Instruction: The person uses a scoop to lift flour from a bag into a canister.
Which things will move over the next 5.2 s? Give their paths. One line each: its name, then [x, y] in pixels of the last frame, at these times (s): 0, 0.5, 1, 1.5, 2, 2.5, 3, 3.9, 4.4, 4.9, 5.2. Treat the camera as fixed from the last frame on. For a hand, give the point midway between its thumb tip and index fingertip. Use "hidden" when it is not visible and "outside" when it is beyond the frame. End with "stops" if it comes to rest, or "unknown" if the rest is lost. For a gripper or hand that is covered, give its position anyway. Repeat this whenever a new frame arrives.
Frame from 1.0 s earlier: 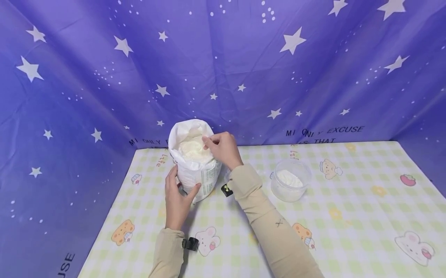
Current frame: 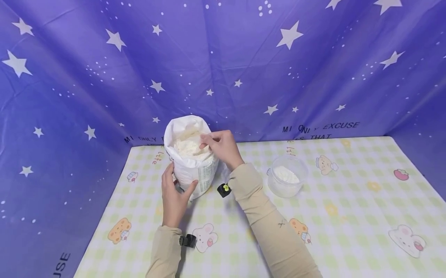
translucent plastic scoop: [194, 147] [198, 145] [198, 143] [200, 142] [208, 141] [226, 139] [246, 140] [280, 146] [295, 148] [304, 153] [308, 156]
right hand: [206, 140] [215, 139] [219, 137] [221, 134] [232, 135] [251, 134] [276, 136] [311, 143] [328, 145] [338, 147] [341, 149]

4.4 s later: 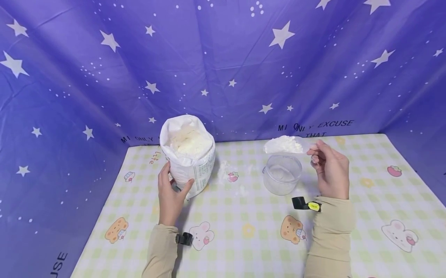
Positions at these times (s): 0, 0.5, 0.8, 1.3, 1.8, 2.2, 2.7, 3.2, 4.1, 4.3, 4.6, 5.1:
translucent plastic scoop: [289, 146] [298, 151] [302, 154] [304, 158] [304, 159] [302, 161] [303, 159] [306, 154] [247, 136] [233, 135] [219, 136] [201, 139]
right hand: [321, 143] [330, 144] [334, 146] [333, 148] [330, 150] [327, 150] [327, 150] [331, 147] [263, 132] [247, 132] [232, 131] [213, 137]

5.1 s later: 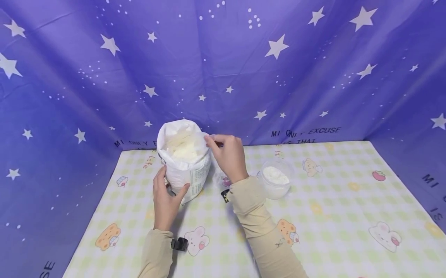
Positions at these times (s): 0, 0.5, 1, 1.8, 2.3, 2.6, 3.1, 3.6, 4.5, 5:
translucent plastic scoop: [199, 142] [195, 145] [193, 147] [188, 146] [188, 148] [187, 150] [189, 150] [189, 148] [190, 144] [199, 142]
right hand: [211, 141] [209, 142] [206, 144] [202, 146] [201, 148] [199, 149] [204, 142] [207, 140] [214, 137] [224, 137]

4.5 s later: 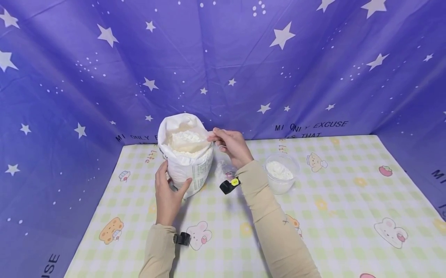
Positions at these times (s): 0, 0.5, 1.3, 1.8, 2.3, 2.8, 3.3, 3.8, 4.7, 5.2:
translucent plastic scoop: [192, 139] [201, 137] [225, 138] [242, 140] [261, 141] [278, 143] [289, 146] [297, 151] [300, 160] [302, 161]
right hand: [217, 132] [226, 132] [251, 134] [270, 137] [291, 139] [309, 142] [320, 144] [328, 146] stops

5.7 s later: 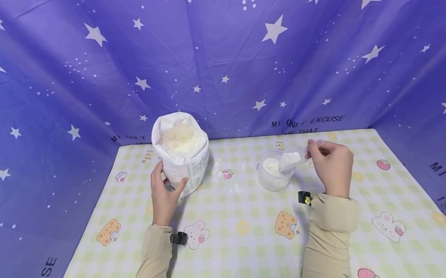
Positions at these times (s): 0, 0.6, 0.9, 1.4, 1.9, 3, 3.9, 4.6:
translucent plastic scoop: [293, 160] [295, 160] [296, 159] [299, 156] [302, 150] [232, 133] [194, 137] [188, 146]
right hand: [316, 146] [314, 147] [315, 148] [322, 147] [324, 145] [247, 128] [207, 135] [202, 145]

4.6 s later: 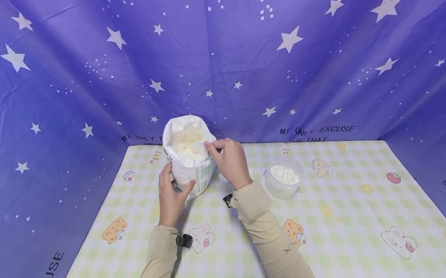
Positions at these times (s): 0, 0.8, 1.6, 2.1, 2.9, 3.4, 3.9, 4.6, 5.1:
translucent plastic scoop: [199, 149] [191, 154] [196, 150] [200, 146] [219, 141] [243, 143] [267, 147] [288, 155] [297, 161]
right hand: [212, 148] [203, 152] [216, 144] [223, 141] [245, 139] [272, 143] [298, 150] [321, 154] [333, 157]

